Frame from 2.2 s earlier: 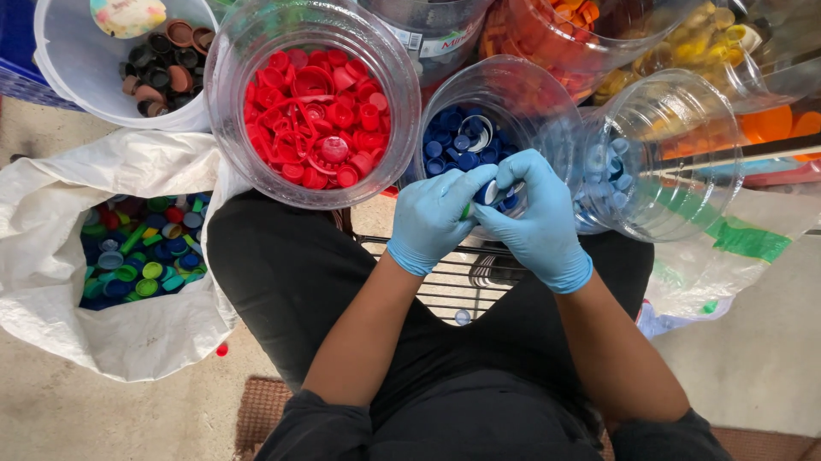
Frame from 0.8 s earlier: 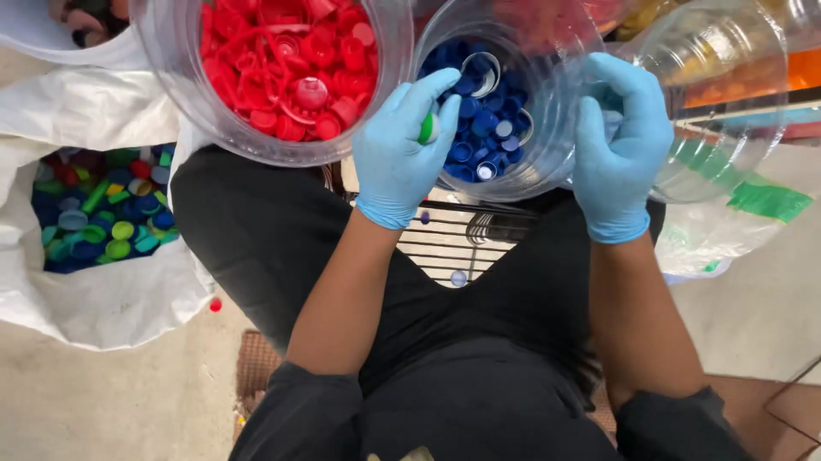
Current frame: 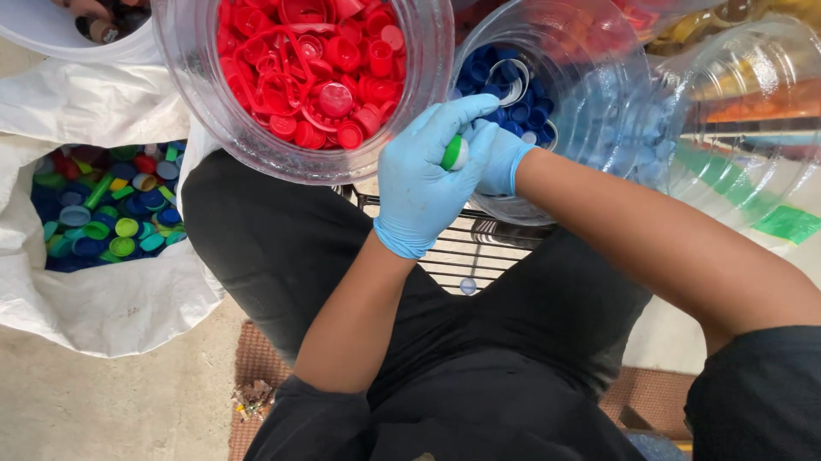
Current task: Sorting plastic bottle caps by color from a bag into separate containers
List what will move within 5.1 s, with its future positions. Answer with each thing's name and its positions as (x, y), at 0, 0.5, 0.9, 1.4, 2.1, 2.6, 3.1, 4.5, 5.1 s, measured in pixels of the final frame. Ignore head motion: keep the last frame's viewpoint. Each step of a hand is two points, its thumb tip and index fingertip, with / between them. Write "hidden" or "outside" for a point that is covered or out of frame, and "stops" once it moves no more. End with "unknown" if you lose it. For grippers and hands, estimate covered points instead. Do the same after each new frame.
dark blue cap with white liner: hidden hidden (556, 151) (559, 193) (563, 208) (572, 224) (552, 231) (813, 237) (647, 144)
green bottle cap: (452, 152) (455, 152) (500, 186) (514, 201) (529, 217) (536, 226) hidden (496, 179) (491, 152)
white plastic cap insert: (462, 155) (465, 155) (490, 178) (523, 209) hidden hidden hidden (495, 185) (504, 157)
orange-red bottle cap: hidden hidden hidden hidden hidden hidden (508, 266) (479, 228) (469, 220)
left hand: (483, 128)/(493, 102) (493, 124)/(497, 102) (535, 164)/(555, 120) (565, 217)/(570, 175) (566, 225)/(590, 205) (568, 250)/(597, 195) (550, 222)/(571, 216) (493, 134)/(520, 182) (514, 158)/(534, 153)
right hand: (472, 149)/(475, 146) (474, 159)/(478, 155) (531, 173)/(568, 164) (571, 210)/(593, 180) (555, 213)/(586, 181) (558, 238)/(585, 192) (550, 247)/(573, 204) (767, 243)/outside (673, 156)/(673, 101)

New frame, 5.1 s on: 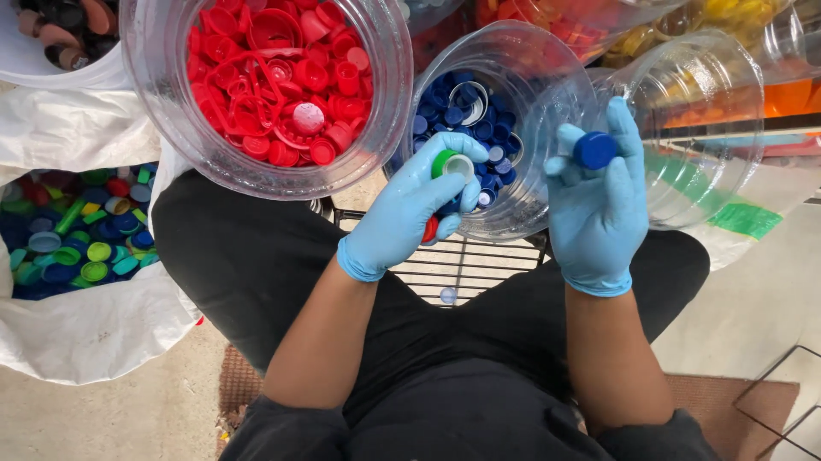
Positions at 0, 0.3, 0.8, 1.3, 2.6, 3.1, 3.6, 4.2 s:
green bottle cap: (445, 164) (470, 184) (463, 173) (438, 170) hidden hidden hidden hidden
white plastic cap insert: (458, 168) (484, 191) (553, 101) hidden hidden hidden hidden hidden
dark blue bottle cap: hidden hidden hidden (428, 206) (418, 192) (403, 182) (392, 172) (524, 122)
orange-red bottle cap: (428, 229) (439, 247) (426, 239) (410, 229) (400, 217) (389, 210) (381, 201) (415, 205)
left hand: (467, 168)/(486, 163) (488, 185)/(503, 189) (475, 186)/(486, 197) (430, 164)/(465, 201) (426, 130)/(462, 169) (408, 119)/(442, 156) (360, 105)/(431, 134) (398, 115)/(467, 129)
right hand: (616, 161)/(615, 111) (516, 200)/(542, 137) (553, 104)/(556, 108) (503, 9)/outside unknown

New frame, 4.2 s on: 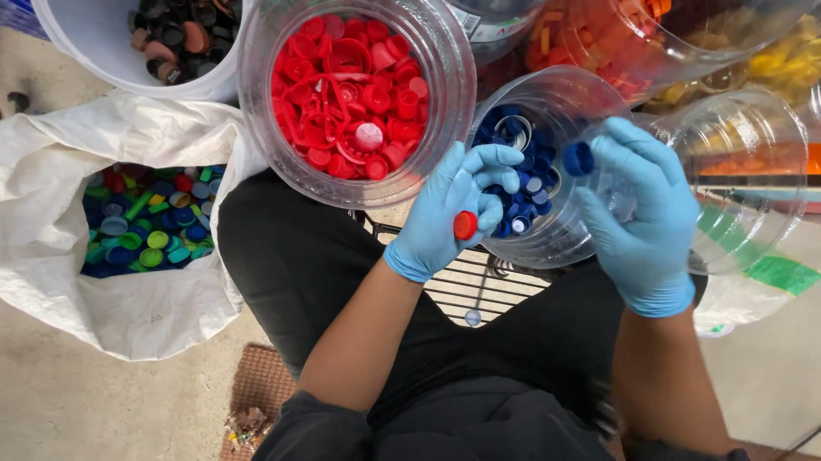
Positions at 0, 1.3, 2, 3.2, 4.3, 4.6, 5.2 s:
orange-red bottle cap: (464, 225) (531, 178) (517, 218) (656, 168) hidden hidden hidden
left hand: (460, 143)/(520, 161) (523, 182)/(532, 154) (523, 222)/(525, 220) (359, 128)/(441, 119) (595, 224)/(572, 170) (633, 207)/(591, 168) (472, 234)/(480, 224)
right hand: (578, 180)/(602, 141) (521, 194)/(546, 152) (520, 232)/(544, 181) (654, 174)/(655, 167) (578, 221)/(580, 206) (690, 215)/(701, 203) (540, 327)/(530, 319)

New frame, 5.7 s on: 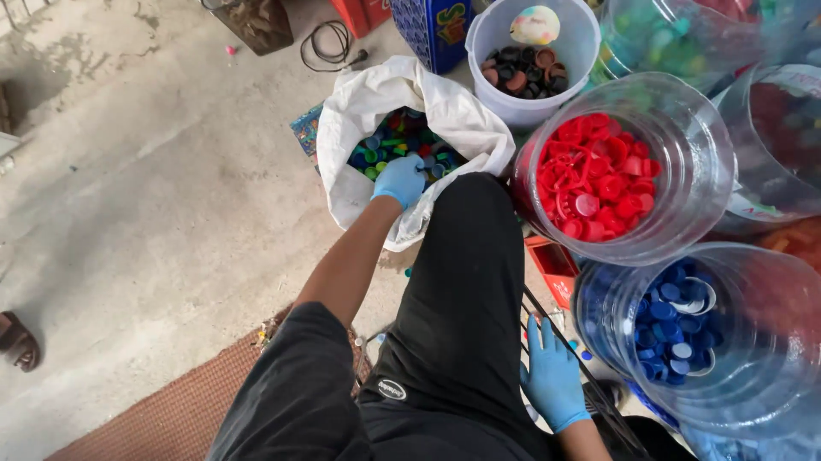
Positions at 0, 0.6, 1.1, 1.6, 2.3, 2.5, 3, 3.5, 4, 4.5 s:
bright green bottle cap: hidden hidden hidden hidden (688, 285) (776, 372) outside outside outside hidden
yellow bottle cap: hidden hidden hidden hidden (665, 274) (748, 344) (731, 330) (739, 301) (699, 292) (651, 228)
navy bottle cap: hidden hidden hidden hidden hidden hidden hidden hidden (680, 281) (636, 214)
left hand: (419, 173)/(419, 172) (448, 169)/(448, 169) (408, 168)/(418, 157) (414, 159)/(415, 126) (703, 304)/(707, 255) (798, 378)/(789, 335) (765, 347)/(753, 333) (766, 319)/(770, 290) (717, 301)/(729, 274) (683, 233)/(678, 203)
right hand: (517, 360)/(533, 316) (517, 376)/(531, 327) (508, 363)/(524, 323) (513, 369)/(523, 329) (668, 385)/(737, 352) (755, 384)/outside (817, 407)/outside (814, 344)/outside (814, 45)/outside (660, 218)/(691, 167)

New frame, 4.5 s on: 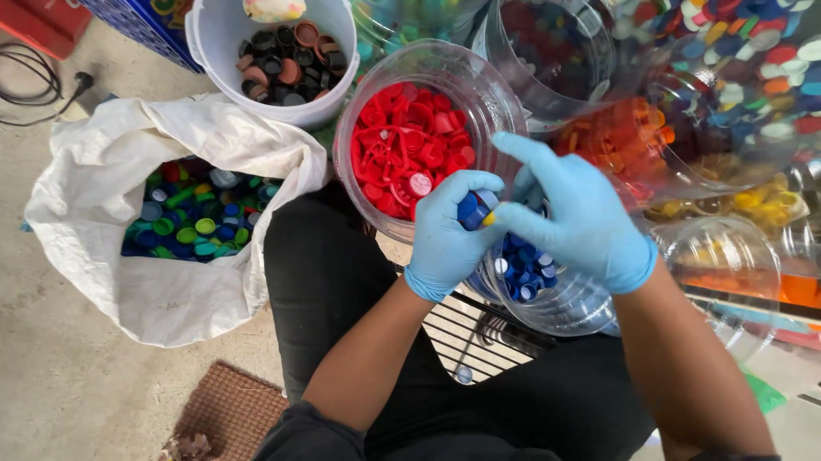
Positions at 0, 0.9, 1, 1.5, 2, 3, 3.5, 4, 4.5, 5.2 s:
light blue bottle cap: (486, 199) (545, 242) (546, 247) (554, 258) (715, 244) hidden hidden hidden hidden hidden
navy bottle cap: (471, 211) (524, 251) (527, 254) (538, 263) (536, 258) (600, 268) hidden hidden hidden hidden
blue bottle cap: hidden hidden hidden hidden hidden (549, 257) (559, 272) (574, 271) (584, 274) hidden
left hand: (516, 214)/(500, 187) (563, 259)/(566, 223) (565, 263)/(569, 230) (565, 274)/(581, 217) (559, 267)/(579, 215) (556, 275)/(571, 246) (542, 285)/(580, 253) (562, 288)/(591, 248) (555, 284)/(574, 252) (550, 275)/(581, 233)
right hand: (492, 209)/(494, 140) outside outside (549, 289)/(555, 238) (690, 240)/(734, 238) (591, 274)/(614, 247) (541, 278)/(576, 251) (556, 277)/(586, 255) (569, 273)/(588, 268) (547, 273)/(591, 234)

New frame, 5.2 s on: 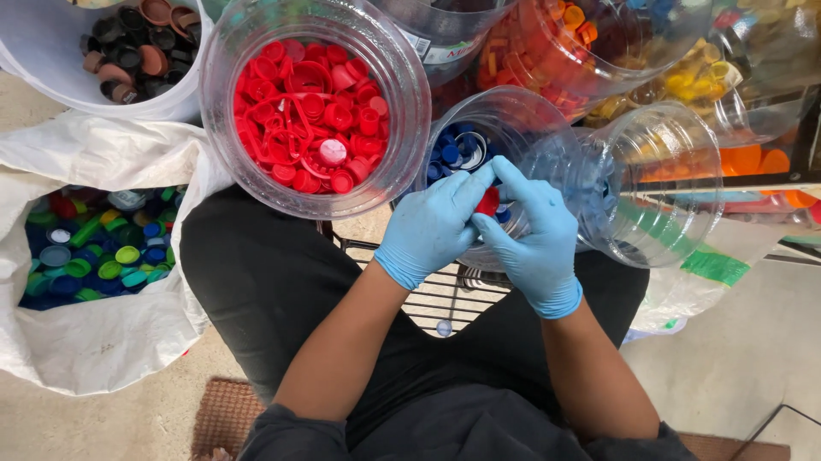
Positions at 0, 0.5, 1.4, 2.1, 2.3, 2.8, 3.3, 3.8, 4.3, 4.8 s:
red bottle cap: (488, 201) (494, 136) (337, 81) stops
gray-blue bottle cap: hidden (463, 189) (463, 191) (498, 198) (580, 171) hidden hidden hidden hidden hidden
red bottle cap: hidden hidden hidden (463, 210) (458, 206) (469, 207) (502, 216) (522, 167) hidden hidden
lime green bottle cap: hidden hidden hidden hidden hidden hidden hidden (435, 207) (436, 220) (443, 224)
left hand: (483, 215)/(498, 163) (483, 203)/(479, 177) (480, 209)/(468, 187) (487, 222)/(470, 201) (485, 216)/(469, 198) (479, 207)/(495, 189) (491, 226)/(514, 179) (467, 208)/(474, 168) (462, 188)/(462, 148) (470, 190)/(475, 149)
right hand: (474, 214)/(505, 162) (480, 152)/(485, 117) (456, 205)/(462, 162) (506, 202)/(508, 162) (593, 180)/(586, 151) (498, 234)/(504, 192) (494, 210)/(493, 207) (519, 161)/(515, 145) (483, 188)/(470, 154) (474, 210)/(473, 181)

